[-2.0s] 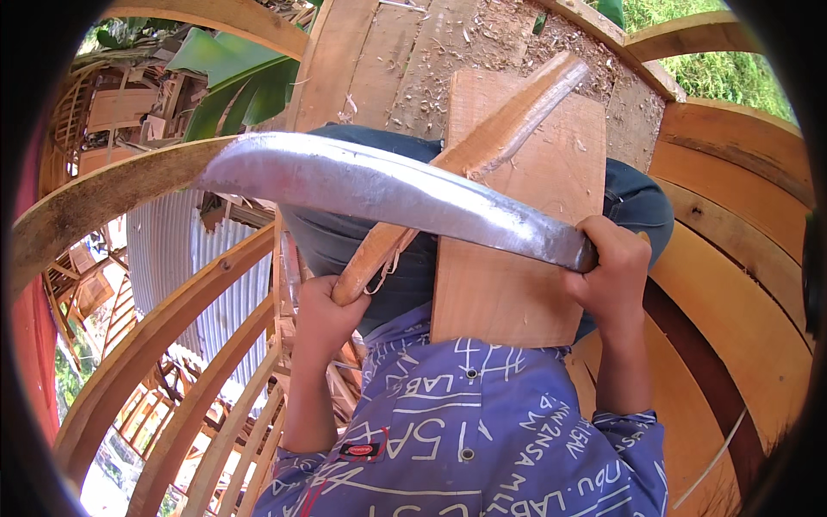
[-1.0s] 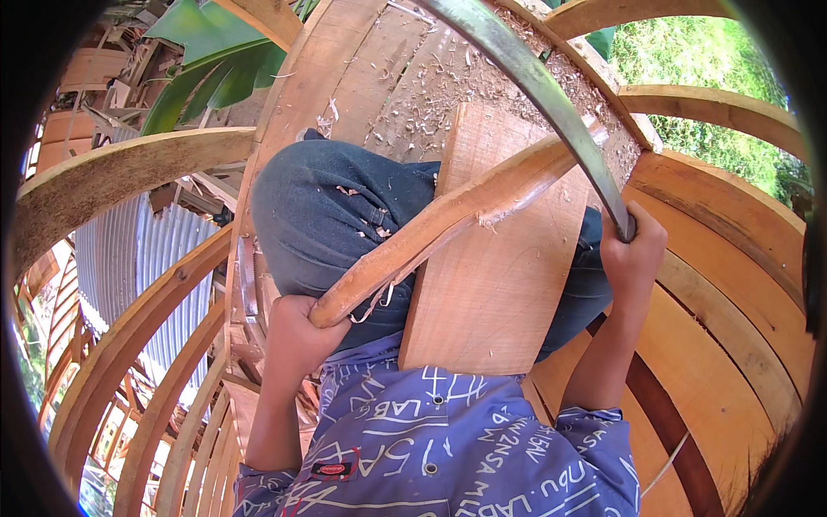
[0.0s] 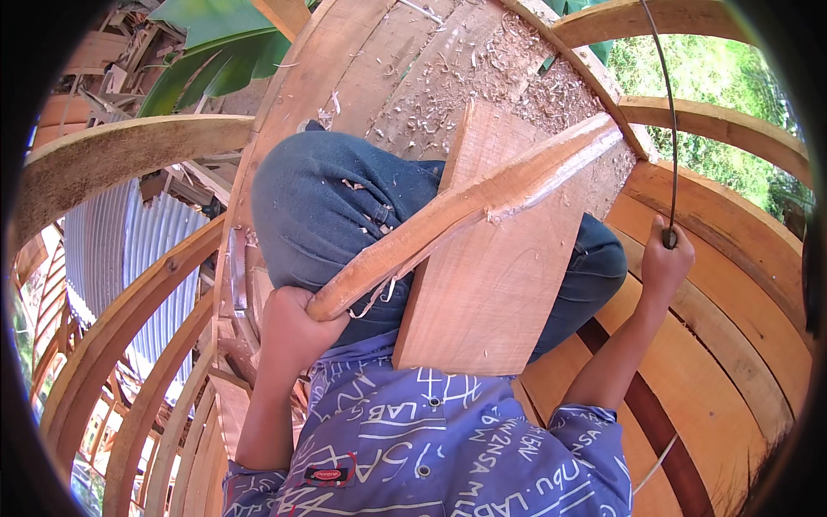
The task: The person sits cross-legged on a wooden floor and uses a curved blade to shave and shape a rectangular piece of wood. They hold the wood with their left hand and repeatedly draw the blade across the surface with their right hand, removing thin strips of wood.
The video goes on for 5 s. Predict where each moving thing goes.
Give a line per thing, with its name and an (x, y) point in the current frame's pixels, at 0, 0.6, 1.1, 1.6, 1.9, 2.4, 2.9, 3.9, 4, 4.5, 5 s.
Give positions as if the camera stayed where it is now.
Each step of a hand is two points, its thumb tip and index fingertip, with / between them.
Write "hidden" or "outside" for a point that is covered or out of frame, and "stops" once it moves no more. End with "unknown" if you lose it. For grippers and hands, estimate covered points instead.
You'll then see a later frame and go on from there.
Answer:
long steel machete with wooden handle: (673, 119) (471, 151) (588, 115) (455, 92) (607, 54) (482, 121) (481, 118) (536, 95) (564, 74) (515, 93) (548, 74)
partly shaved wooden stick: (468, 203) (450, 194) (440, 197) (433, 197) (428, 183) (411, 165) (419, 168) (405, 167) (402, 168) (384, 171) (378, 132)
left hand: (340, 313)/(318, 317) (328, 308)/(310, 315) (322, 316)/(304, 322) (328, 314)/(309, 322) (327, 304)/(308, 310) (315, 305)/(304, 304) (325, 305)/(313, 311) (317, 302)/(305, 300) (317, 302)/(304, 299) (317, 308)/(307, 296) (291, 311)/(298, 317)
right hand: (656, 215)/(657, 238) (594, 196)/(606, 209) (633, 195)/(637, 203) (590, 166)/(601, 172) (623, 161)/(629, 176) (583, 186)/(592, 179) (593, 185)/(602, 177) (620, 180)/(626, 183) (626, 180)/(632, 184) (606, 180)/(612, 179) (604, 171)/(611, 170)

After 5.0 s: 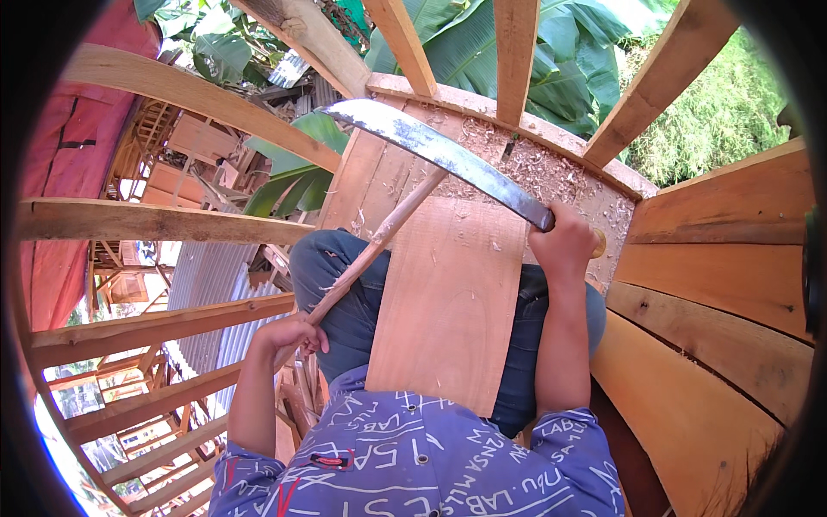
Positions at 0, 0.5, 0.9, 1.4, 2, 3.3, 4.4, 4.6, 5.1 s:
long steel machete with wooden handle: (459, 163) (457, 167) (466, 161) (466, 167) (471, 175) (474, 179) (468, 207) (463, 208) (454, 205)
partly shaved wooden stick: (384, 234) (374, 258) (377, 272) (382, 284) stops
left hand: (317, 342)/(323, 349) (330, 368)/(349, 378) (338, 364)/(317, 331) outside unknown
right hand: (543, 221)/(549, 217) (543, 221)/(549, 219) (547, 221)/(550, 215) (546, 221)/(548, 215) (544, 223)/(547, 213) (555, 225)/(557, 214) (543, 243)/(544, 234) (543, 244)/(545, 236) (533, 243)/(540, 239)

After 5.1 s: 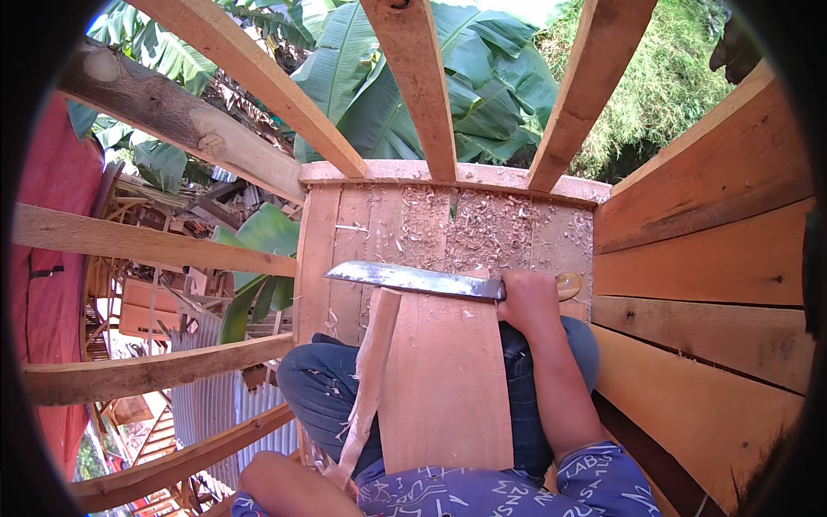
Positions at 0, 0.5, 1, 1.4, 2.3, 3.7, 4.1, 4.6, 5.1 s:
long steel machete with wooden handle: (424, 280) (434, 278) (435, 273) (435, 273) (446, 244) (392, 310) (438, 238) (368, 335) (365, 342)
partly shaved wooden stick: (370, 381) (370, 381) (370, 381) (370, 381) (392, 376) (411, 348) (397, 348) (355, 365) (350, 343)
right hand: (511, 294)/(516, 288) (517, 296)/(522, 291) (515, 298)/(519, 292) (511, 294)/(517, 290) (521, 281)/(526, 270) (464, 334)/(475, 326) (485, 268)/(496, 255) (447, 315)/(438, 295) unknown

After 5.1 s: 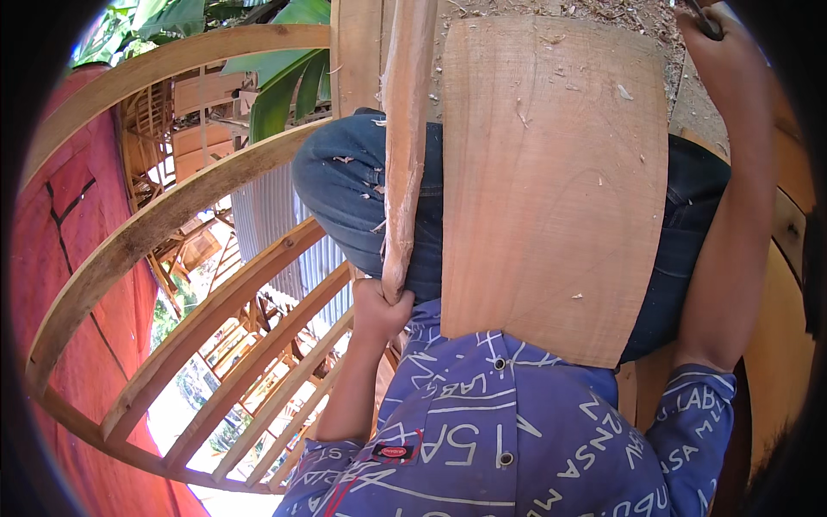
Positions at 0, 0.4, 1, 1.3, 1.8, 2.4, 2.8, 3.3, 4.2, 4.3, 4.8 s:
long steel machete with wooden handle: (421, 115) (417, 124) outside (451, 2) outside hidden (416, 104) hidden hidden outside outside
partly shaved wooden stick: (406, 123) (398, 148) (410, 133) (437, 112) (437, 108) (468, 126) (476, 126) (479, 120) (491, 120) stops
left hand: (403, 293)/(392, 304) (400, 289)/(391, 301) (409, 288)/(401, 293) (417, 282)/(405, 286) (419, 285)/(405, 290) stops

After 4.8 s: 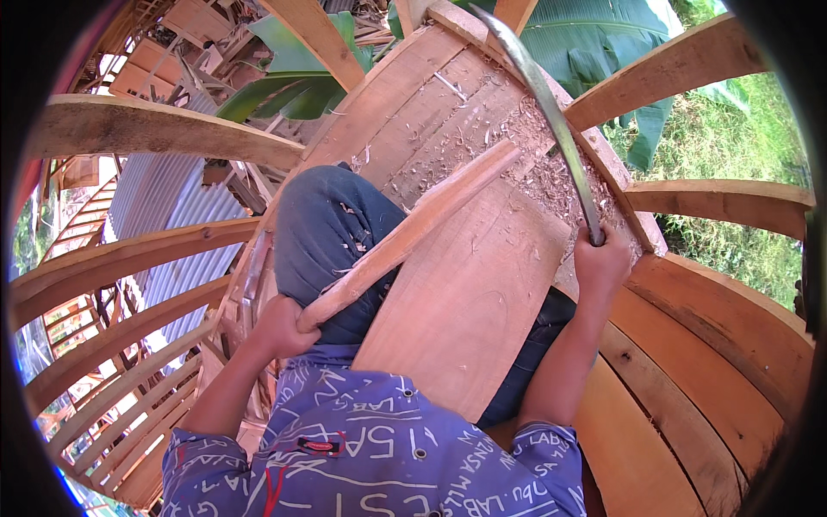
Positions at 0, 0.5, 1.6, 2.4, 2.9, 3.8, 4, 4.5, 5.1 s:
long steel machete with wooden handle: (553, 116) (408, 212) (518, 130) (499, 134) (429, 182) (450, 194) (432, 190) (395, 209) (398, 205)
partly shaved wooden stick: (413, 229) (400, 238) (408, 214) (396, 214) (395, 212) (409, 217) (379, 214) (380, 199) (377, 223)
right hand: (581, 231)/(587, 236) (520, 243)/(530, 237) (571, 228)/(578, 234) (561, 228)/(571, 228) (529, 249)/(535, 239) (544, 244)/(551, 236) (530, 235)/(535, 227) (501, 230)/(508, 229) (509, 235)/(517, 233)

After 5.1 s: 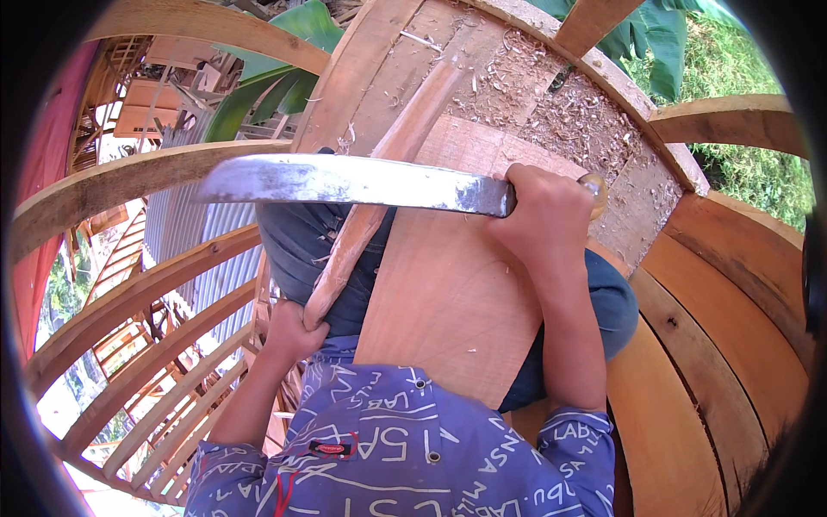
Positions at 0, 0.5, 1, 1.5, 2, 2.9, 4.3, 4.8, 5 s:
long steel machete with wooden handle: (375, 182) (440, 146) (405, 146) (628, 49) (512, 82) (538, 64) (524, 167) (391, 231) (417, 223)
partly shaved wooden stick: (377, 200) (412, 194) (422, 200) (408, 197) (398, 199) (418, 202) (443, 294) (433, 276) (429, 262)
left hand: (322, 325)/(307, 327) (330, 324)/(313, 324) (333, 322)/(316, 322) (330, 323)/(312, 324) (327, 322)/(307, 323) (341, 324)/(314, 324) (324, 347)/(313, 342) (321, 347)/(318, 345) (320, 350)/(320, 348)
right hand: (510, 193)/(521, 188) (572, 189)/(579, 182) (538, 191)/(550, 191) (622, 175)/(631, 190) (596, 178)/(606, 174) (575, 186)/(589, 186) (483, 308)/(498, 314) (498, 305)/(507, 297) (526, 288)/(535, 284)

